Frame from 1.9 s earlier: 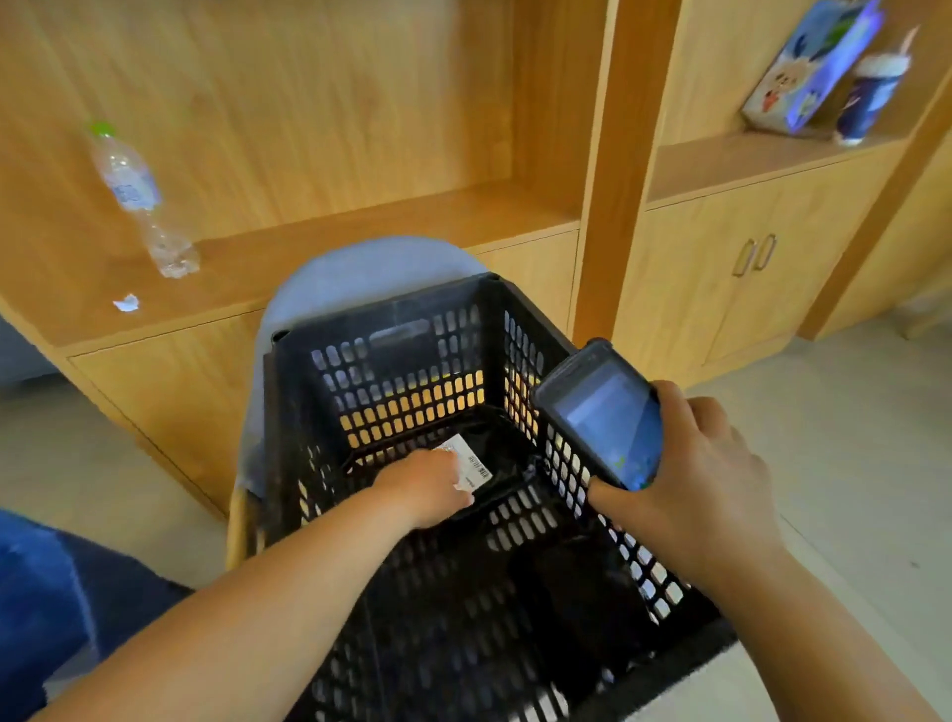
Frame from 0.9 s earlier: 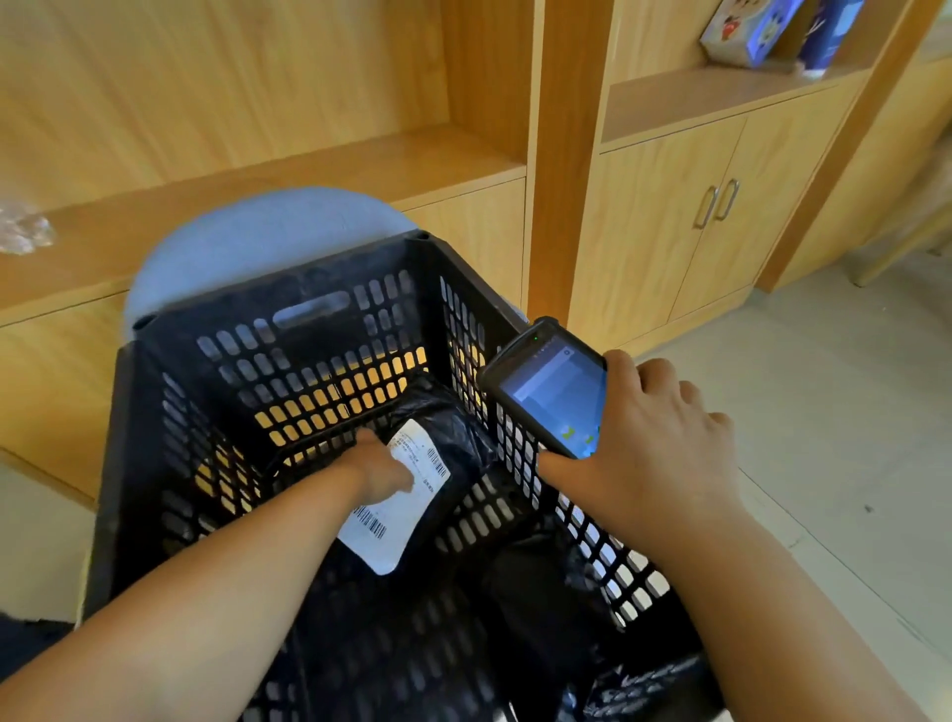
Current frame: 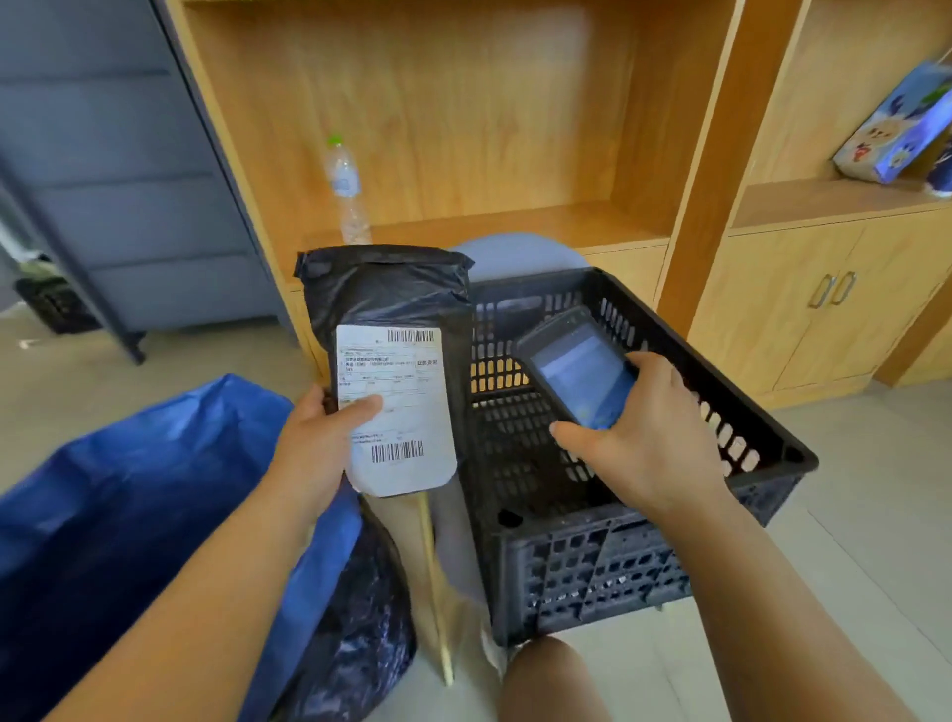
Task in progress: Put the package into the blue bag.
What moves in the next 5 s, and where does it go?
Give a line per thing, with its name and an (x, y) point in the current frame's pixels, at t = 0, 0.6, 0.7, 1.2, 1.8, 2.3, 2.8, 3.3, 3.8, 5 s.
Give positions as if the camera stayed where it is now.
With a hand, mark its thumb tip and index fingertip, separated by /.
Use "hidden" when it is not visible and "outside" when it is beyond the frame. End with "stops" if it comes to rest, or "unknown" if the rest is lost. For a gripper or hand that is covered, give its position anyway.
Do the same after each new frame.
flat black package with white label: (391, 365) (164, 530) (153, 535) (157, 535) (125, 632) (252, 544) (275, 579) (262, 561) (262, 561) hidden
black mobile phone: (582, 372) (328, 533) (317, 537) (313, 528) (291, 534) (319, 488) (324, 479) (377, 435) (679, 433) (698, 408)
left hand: (375, 403)/(370, 387) (158, 579)/(128, 563) (147, 584)/(117, 568) (148, 583)/(119, 567) (104, 641)/(82, 653) (240, 557)/(227, 561) (258, 595)/(243, 600) (268, 487)/(260, 485) (564, 433)/(551, 424) (596, 455)/(596, 457)
right hand: (547, 423)/(619, 351) (334, 595)/(349, 479) (327, 597)/(336, 485) (322, 580)/(335, 482) (290, 578)/(311, 494) (314, 520)/(331, 459) (324, 513)/(342, 459) (372, 497)/(396, 393) (655, 481)/(703, 402) (683, 429)/(719, 378)

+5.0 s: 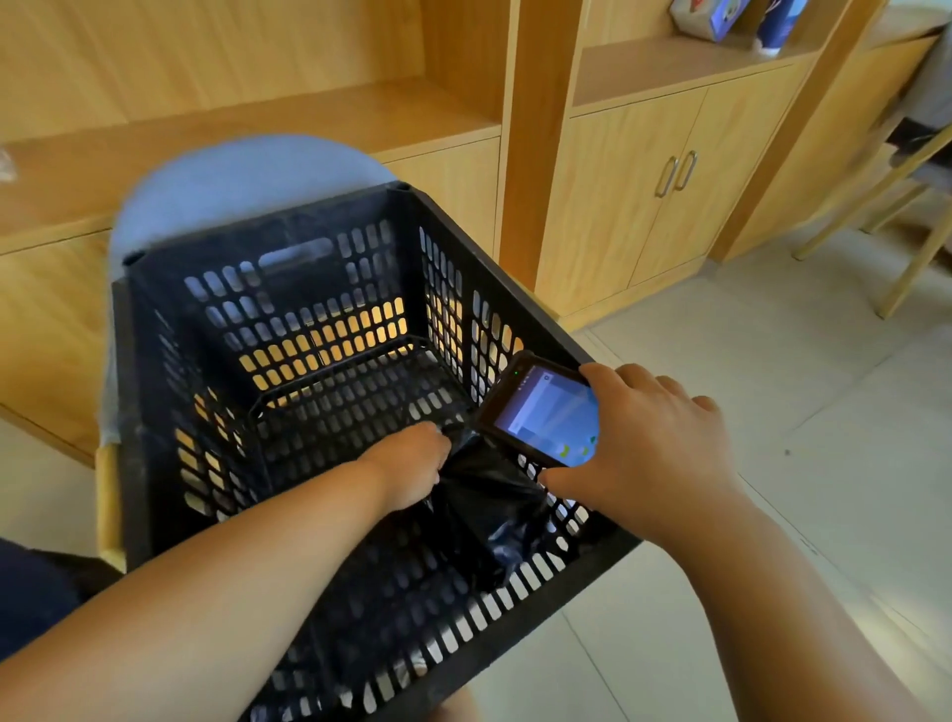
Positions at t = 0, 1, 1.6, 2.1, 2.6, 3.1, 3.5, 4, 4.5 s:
small bulky black package with white label: (486, 503) (408, 473) (432, 492) (411, 410) outside outside outside outside outside
black mobile phone: (547, 415) (539, 408) (538, 411) (544, 406) (275, 530) outside outside outside outside
left hand: (436, 467)/(435, 472) (419, 402)/(414, 414) (458, 510)/(431, 421) (416, 407)/(372, 342) outside outside unknown
right hand: (529, 459)/(572, 359) (521, 457)/(565, 353) (517, 452)/(564, 353) (522, 467)/(587, 369) (218, 696)/(371, 442) outside outside outside outside

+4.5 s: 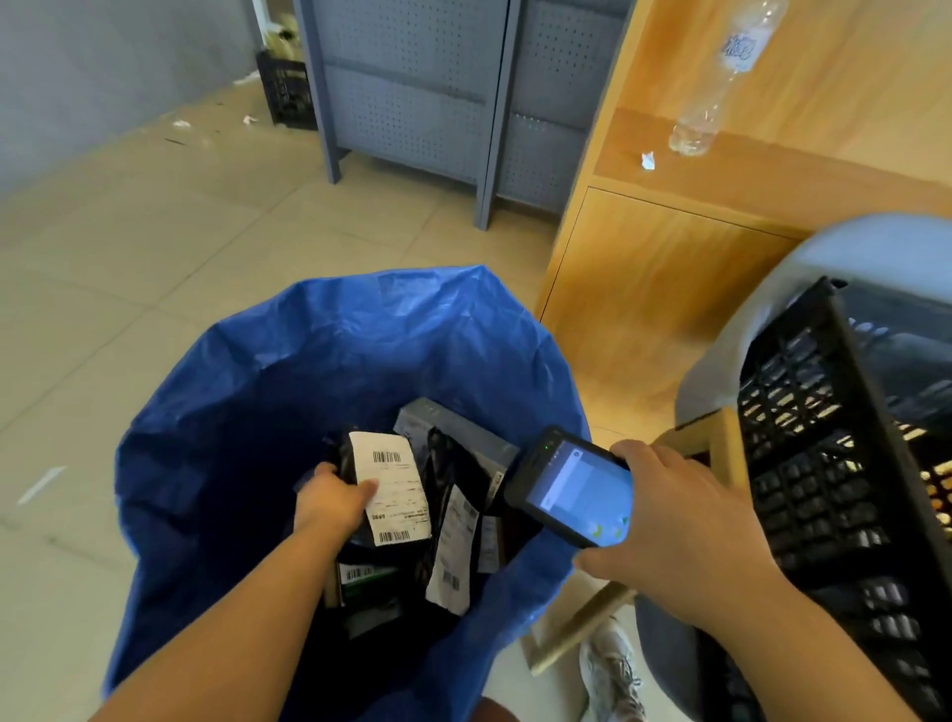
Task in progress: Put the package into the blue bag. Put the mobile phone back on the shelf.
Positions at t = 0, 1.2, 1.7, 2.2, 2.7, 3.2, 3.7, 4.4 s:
black mobile phone: (577, 491) outside outside outside hidden hidden hidden hidden
left hand: (373, 483)/(337, 476) (667, 620)/(617, 578) outside/(911, 668) outside/(918, 504) outside outside unknown
right hand: (567, 545)/(599, 439) outside outside outside unknown

